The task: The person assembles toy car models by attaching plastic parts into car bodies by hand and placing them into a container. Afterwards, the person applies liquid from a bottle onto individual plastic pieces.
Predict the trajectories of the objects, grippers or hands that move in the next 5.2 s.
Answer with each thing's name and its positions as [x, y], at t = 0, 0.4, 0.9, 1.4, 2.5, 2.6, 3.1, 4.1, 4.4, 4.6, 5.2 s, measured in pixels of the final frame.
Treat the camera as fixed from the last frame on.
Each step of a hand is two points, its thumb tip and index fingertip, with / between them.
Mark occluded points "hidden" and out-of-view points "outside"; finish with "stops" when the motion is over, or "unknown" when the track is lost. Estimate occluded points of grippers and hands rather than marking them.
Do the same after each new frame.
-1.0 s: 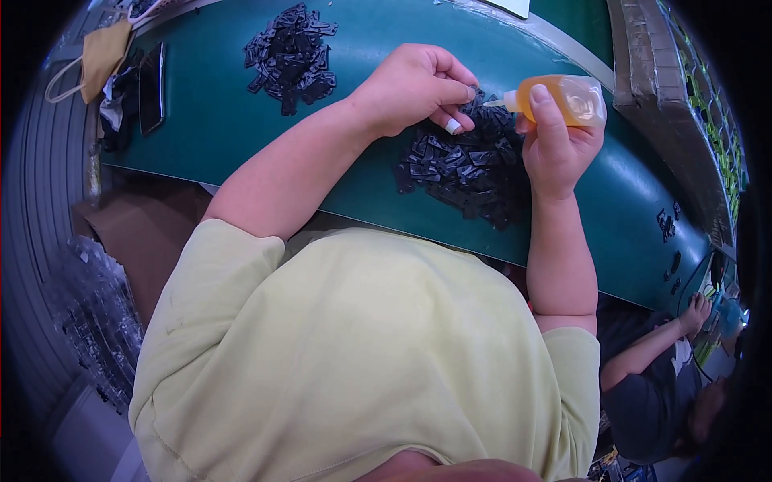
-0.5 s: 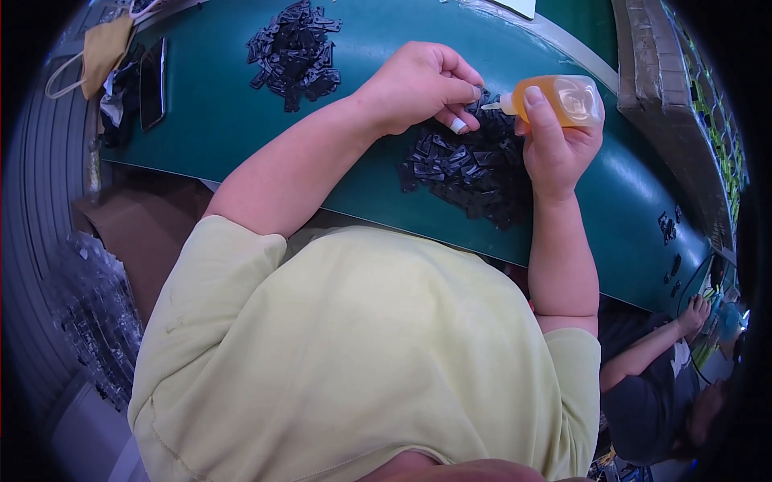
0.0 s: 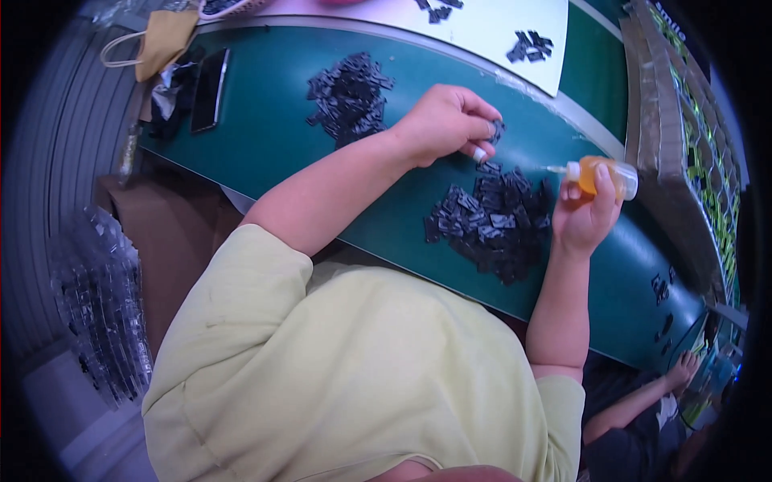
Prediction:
squeeze bottle of amber liquid: [602, 178] [593, 170] [587, 172] [573, 169] [561, 174] [559, 173] [553, 171] [601, 172] [601, 174] [598, 173] [583, 174]
small black plastic piece: hidden hidden [410, 73] [494, 158] [496, 162] [496, 162] [495, 161] hidden hidden hidden hidden
left hand: [491, 125]/[491, 115] outside/[413, 5] [407, 85]/[402, 73] [494, 160]/[493, 150] [496, 158]/[493, 152] unknown
right hand: [601, 166]/[598, 162] [590, 158]/[591, 156] [584, 160]/[586, 157] [557, 157]/[569, 154] [543, 166]/[557, 159] [539, 167]/[554, 159] [530, 165]/[550, 158] [597, 160]/[598, 158] [597, 165]/[598, 159] [594, 163]/[594, 158] [569, 161]/[579, 159]

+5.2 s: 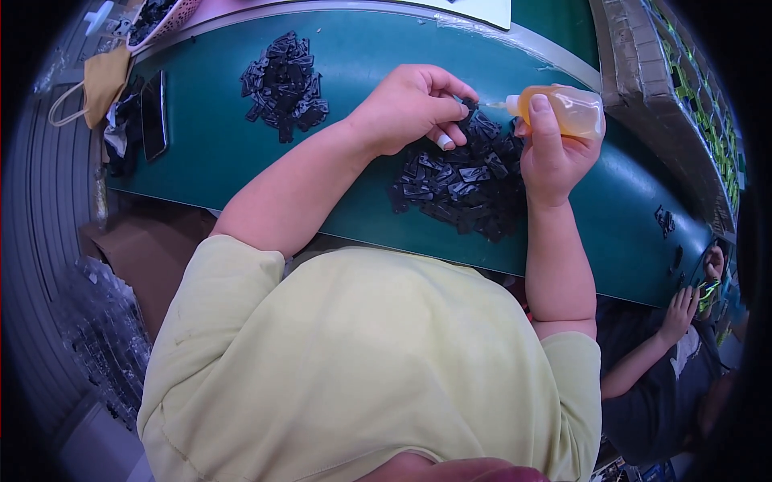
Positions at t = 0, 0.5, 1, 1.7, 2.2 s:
squeeze bottle of amber liquid: [558, 111] [551, 106] [561, 109] [542, 107] [578, 113]
small black plastic piece: [469, 106] [470, 108] [468, 105] [468, 105] [457, 55]
left hand: [468, 108]/[474, 100] [470, 112]/[473, 103] [467, 107]/[467, 98] [464, 105]/[465, 99] [463, 56]/[459, 48]
right hand: [539, 98]/[551, 95] [525, 98]/[542, 92] [548, 100]/[554, 95] [516, 104]/[534, 91] [570, 99]/[570, 98]

